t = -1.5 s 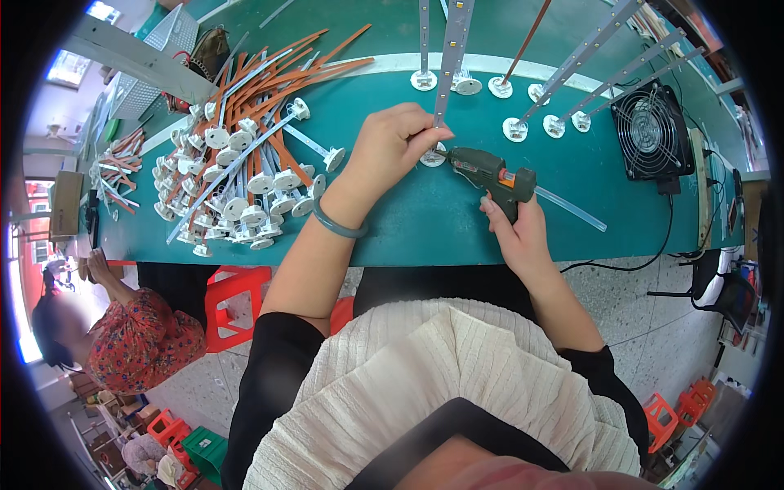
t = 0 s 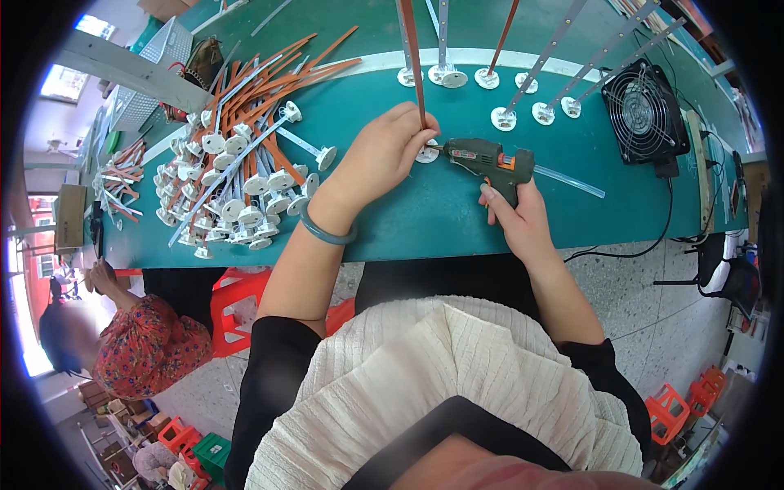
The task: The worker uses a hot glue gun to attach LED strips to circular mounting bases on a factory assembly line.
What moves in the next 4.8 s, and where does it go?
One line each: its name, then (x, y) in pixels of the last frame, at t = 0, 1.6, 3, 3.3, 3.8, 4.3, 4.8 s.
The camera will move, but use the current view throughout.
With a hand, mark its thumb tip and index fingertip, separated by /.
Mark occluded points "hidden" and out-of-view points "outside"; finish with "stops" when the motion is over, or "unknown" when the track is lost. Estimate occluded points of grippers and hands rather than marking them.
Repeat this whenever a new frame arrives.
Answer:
dark green hot glue gun: (490, 163) (481, 177) (554, 172) (554, 169) (524, 140) stops
LED strip on round white base: (416, 71) (416, 75) (493, 57) stops
left hand: (428, 133)/(431, 129) (432, 132)/(431, 128) (481, 94)/(469, 88) stops
right hand: (487, 188)/(489, 167) (481, 202)/(481, 182) (553, 198)/(546, 178) (549, 195)/(545, 178) (513, 164)/(518, 146) stops

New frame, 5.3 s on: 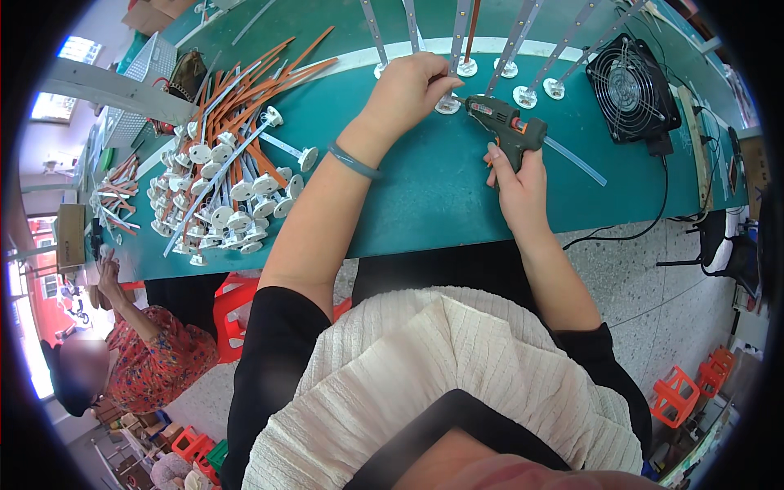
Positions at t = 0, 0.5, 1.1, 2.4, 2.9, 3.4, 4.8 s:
dark green hot glue gun: (505, 125) (506, 127) (532, 146) (534, 145) (540, 148) (537, 147) (467, 152)
LED strip on round white base: hidden hidden (212, 182) (190, 162) (252, 104) (350, 62) (399, 77)
left hand: (460, 83)/(442, 79) (461, 82)/(445, 76) (458, 84)/(444, 70) (170, 175)/(166, 170) (239, 117)/(234, 104) (341, 74)/(332, 88) (408, 129)/(402, 123)
right hand: (493, 147)/(501, 133) (496, 151)/(503, 135) (534, 174)/(522, 156) (541, 173)/(527, 153) (540, 173)/(528, 154) (538, 176)/(526, 155) (465, 181)/(467, 162)

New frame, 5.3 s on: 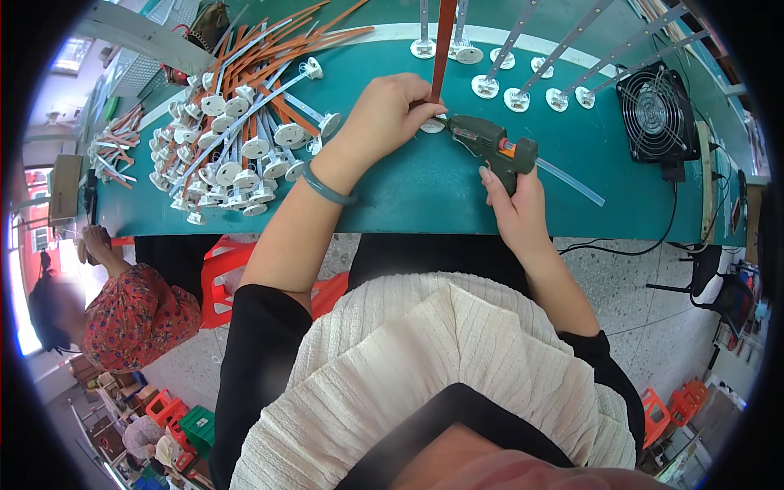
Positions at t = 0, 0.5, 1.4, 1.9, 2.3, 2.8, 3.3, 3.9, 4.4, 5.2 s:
dark green hot glue gun: (494, 143) (495, 142) (497, 139) (498, 141) (496, 144) (491, 152) (547, 150) stops
LED strip on round white base: (441, 59) (440, 59) (453, 71) (450, 75) (449, 74) (450, 75) (463, 36) (457, 39) stops
LED strip on round white base: (245, 116) (245, 116) (245, 116) (245, 116) (245, 116) (245, 116) (245, 116) (245, 116) (233, 126) (227, 117)
left hand: (439, 108)/(434, 99) (437, 105)/(435, 99) (436, 107)/(442, 102) (436, 107)/(442, 103) (436, 108)/(442, 103) (437, 106)/(442, 102) (446, 64)/(450, 54) (426, 66)/(434, 36) (223, 123)/(217, 119) (231, 118)/(242, 110)
right hand: (485, 171)/(494, 156) (489, 169)/(496, 152) (487, 164)/(495, 147) (488, 167)/(497, 146) (486, 171)/(497, 152) (487, 179)/(496, 164) (549, 173)/(537, 156) (547, 174)/(535, 154) (549, 176)/(537, 157) (552, 177)/(540, 159)

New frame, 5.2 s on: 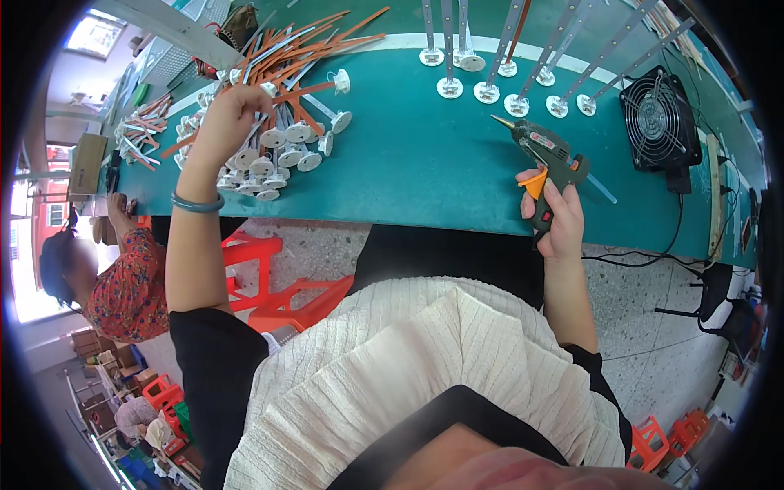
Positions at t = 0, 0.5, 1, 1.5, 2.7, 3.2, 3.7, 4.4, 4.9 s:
dark green hot glue gun: (549, 152) (553, 152) (556, 156) (547, 153) (481, 150) stops
LED strip on round white base: (251, 108) (309, 60) (293, 86) (293, 86) (414, 73) (413, 77) (404, 75) (413, 78) (404, 77)
left hand: (254, 109)/(265, 103) (383, 92)/(396, 76) (457, 134)/(452, 128) (333, 112)/(325, 110) (423, 111)/(413, 109) (424, 113)/(416, 109) (416, 111)/(416, 107) (419, 117)/(422, 114) (416, 114)/(417, 110)
right hand: (549, 179)/(539, 162) (552, 179)/(542, 160) (553, 184)/(544, 164) (547, 181)/(537, 160) (475, 178)/(480, 159) (476, 179)/(483, 159) (483, 174)/(485, 151) (478, 176)/(484, 157) (479, 179)/(486, 160)

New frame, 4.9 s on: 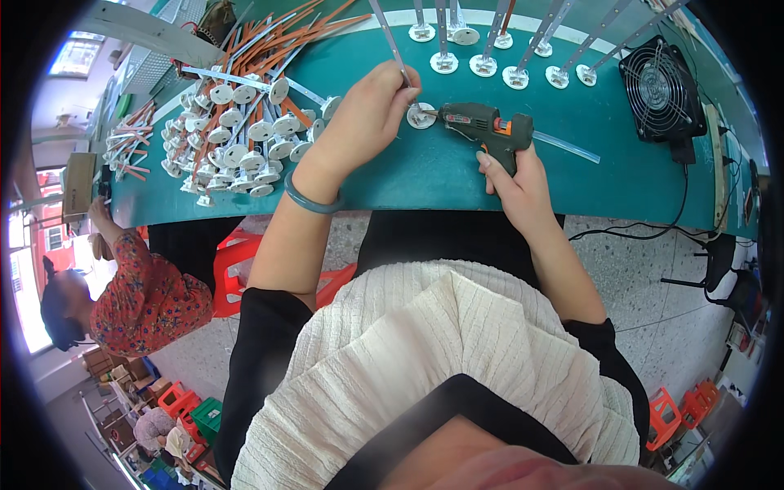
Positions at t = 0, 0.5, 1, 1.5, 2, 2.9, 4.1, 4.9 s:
dark green hot glue gun: (488, 127) (486, 130) (532, 118) (536, 117) (535, 115) (537, 123) (480, 122) (493, 123)
LED strip on round white base: (396, 53) (394, 55) (387, 25) (398, 3) (407, 34) stops
LED strip on round white base: (232, 78) (232, 78) (232, 78) (232, 78) (223, 77) (343, 63) (411, 61) (391, 59)
left hand: (411, 91)/(411, 87) (411, 87)/(407, 87) (408, 49)/(404, 45) (404, 31)/(398, 19) (251, 52)/(236, 57) (407, 101)/(403, 94) (418, 93)/(404, 94) (410, 94)/(413, 91)
right hand: (482, 157)/(487, 136) (481, 159)/(488, 138) (536, 145)/(523, 129) (539, 144)/(524, 128) (541, 144)/(525, 125) (536, 154)/(526, 130) (475, 151)/(482, 131) (490, 150)/(491, 128)

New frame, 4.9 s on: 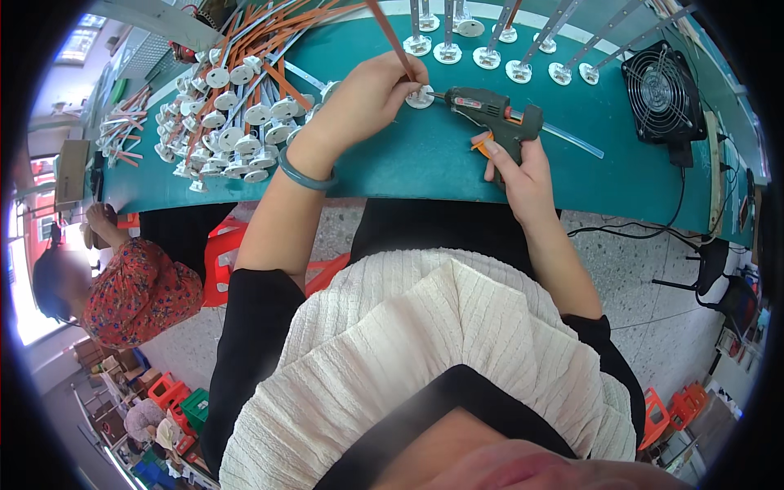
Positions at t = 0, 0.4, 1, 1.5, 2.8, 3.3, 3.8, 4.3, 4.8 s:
dark green hot glue gun: (495, 115) (485, 109) (485, 109) (486, 107) (495, 118) (540, 117) stops
LED strip on round white base: (396, 45) (402, 46) (400, 45) (402, 46) (381, 41) outside outside stops
left hand: (412, 82)/(416, 79) (415, 81)/(421, 76) (415, 81)/(421, 76) (416, 80)/(419, 74) (409, 76)/(412, 69) outside (385, 5)/outside (403, 38)/(403, 32) (246, 47)/(248, 41)
right hand: (490, 141)/(492, 120) (478, 136)/(484, 117) (478, 136)/(485, 116) (477, 133)/(486, 113) (495, 145)/(494, 126) (543, 147)/(529, 125) stops

